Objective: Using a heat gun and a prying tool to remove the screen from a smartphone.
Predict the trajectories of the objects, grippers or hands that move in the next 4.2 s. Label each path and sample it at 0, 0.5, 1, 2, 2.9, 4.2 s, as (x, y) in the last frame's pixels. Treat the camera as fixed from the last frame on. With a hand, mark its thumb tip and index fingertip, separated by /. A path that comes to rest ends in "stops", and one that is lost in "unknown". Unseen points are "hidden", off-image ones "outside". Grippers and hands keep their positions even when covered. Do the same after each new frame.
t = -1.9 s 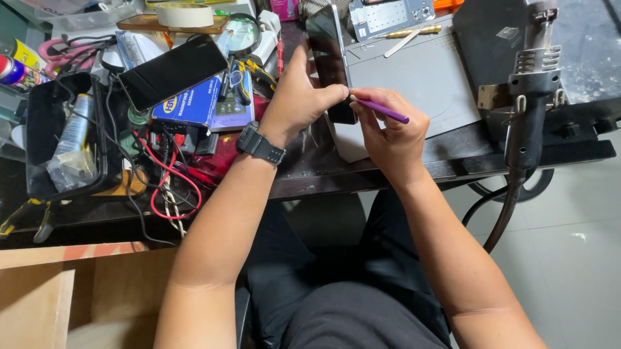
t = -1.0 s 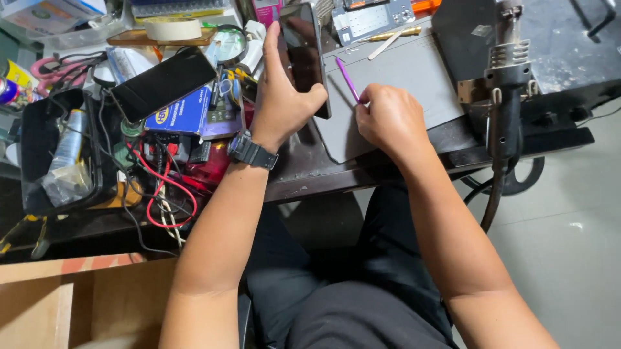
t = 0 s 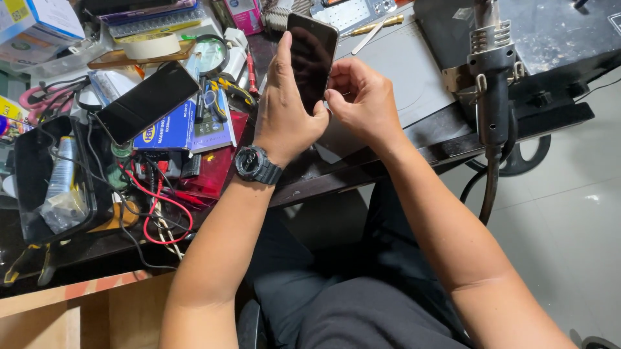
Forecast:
black smartphone with silver frame: (310, 62) (314, 64) (315, 67) (318, 69) (317, 70) (318, 75)
left hand: (317, 102)/(284, 36) (322, 102)/(285, 35) (322, 107)/(289, 38) (323, 111)/(291, 38) (321, 110)/(292, 38) (297, 103)/(309, 41)
right hand: (333, 94)/(328, 81) (339, 88)/(326, 70) (341, 87)/(341, 30) (346, 75)/(342, 34) (353, 56)/(340, 43) (348, 98)/(336, 94)

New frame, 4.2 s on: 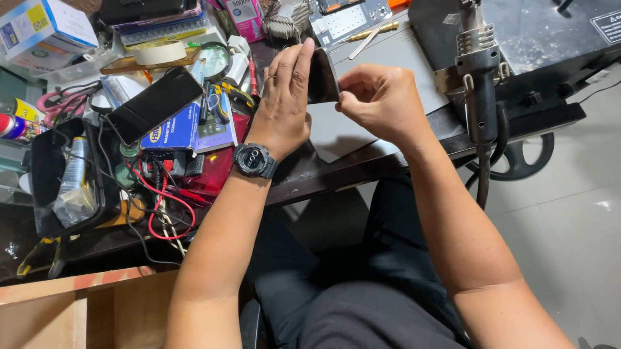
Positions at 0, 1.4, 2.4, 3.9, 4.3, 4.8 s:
black smartphone with silver frame: (316, 78) (322, 85) (307, 74) (271, 62) stops
left hand: (297, 106)/(307, 46) (293, 108)/(318, 50) (303, 99)/(301, 41) (285, 83)/(244, 32) (297, 69)/(247, 32) (298, 76)/(248, 32)
right hand: (344, 99)/(333, 96) (344, 92)/(338, 86) (330, 72)/(320, 73) (295, 65)/(289, 61) (300, 65)/(293, 59) (298, 65)/(297, 60)

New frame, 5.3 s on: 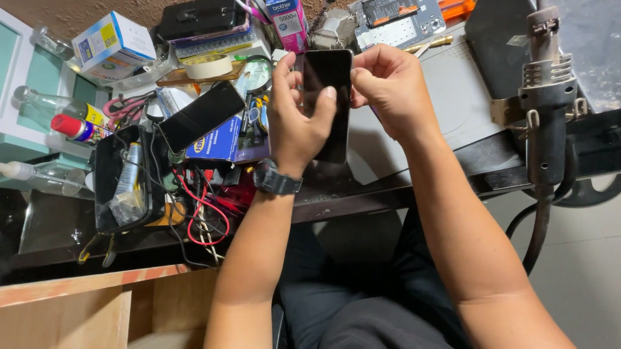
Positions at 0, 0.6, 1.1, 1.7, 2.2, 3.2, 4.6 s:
black smartphone with silver frame: (328, 105) (325, 126) (323, 127) (323, 89) (329, 91) (222, 98) (371, 102)
purple precision knife: (376, 116) (376, 116) (376, 116) (376, 116) (376, 116) (376, 116) (413, 75)
thin metal prying blade: hidden hidden hidden hidden hidden (296, 142) (403, 97)
left hand: (329, 93)/(294, 56) (320, 97)/(322, 70) (322, 86)/(319, 69) (331, 104)/(314, 50) (335, 117)/(323, 53) (239, 112)/(176, 58) (362, 119)/(378, 57)
right hand: (350, 73)/(350, 71) (342, 88)/(352, 86) (336, 94)/(345, 93) (344, 108)/(351, 108) (334, 120)/(347, 108) (312, 146)/(308, 140) (408, 107)/(398, 90)

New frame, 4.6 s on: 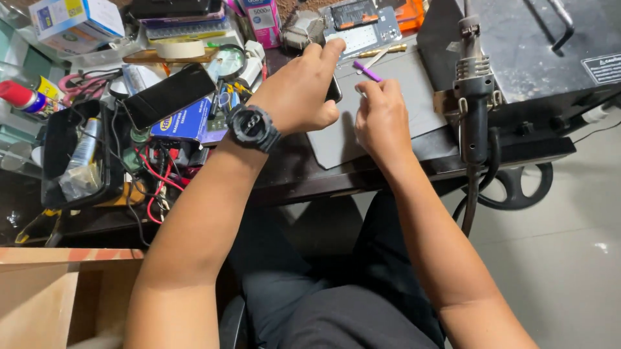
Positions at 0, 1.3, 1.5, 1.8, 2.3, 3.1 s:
black smartphone with silver frame: (333, 91) (345, 103) (343, 107) (310, 126) (311, 132) (313, 137)
purple precision knife: (372, 76) (401, 52) stops
thin metal prying blade: (362, 93) (353, 122) (347, 122) (349, 119) (338, 119) (337, 117)
left hand: (325, 106)/(339, 51) (337, 110)/(344, 84) (335, 113)/(341, 89) (337, 107)/(332, 97) (332, 102)/(328, 100) (333, 103)/(330, 102)
right hand: (366, 102)/(358, 86) (357, 120)/(355, 117) (353, 121)/(352, 121) (353, 123)/(352, 121) (341, 125)/(338, 123) (339, 123)/(351, 134)

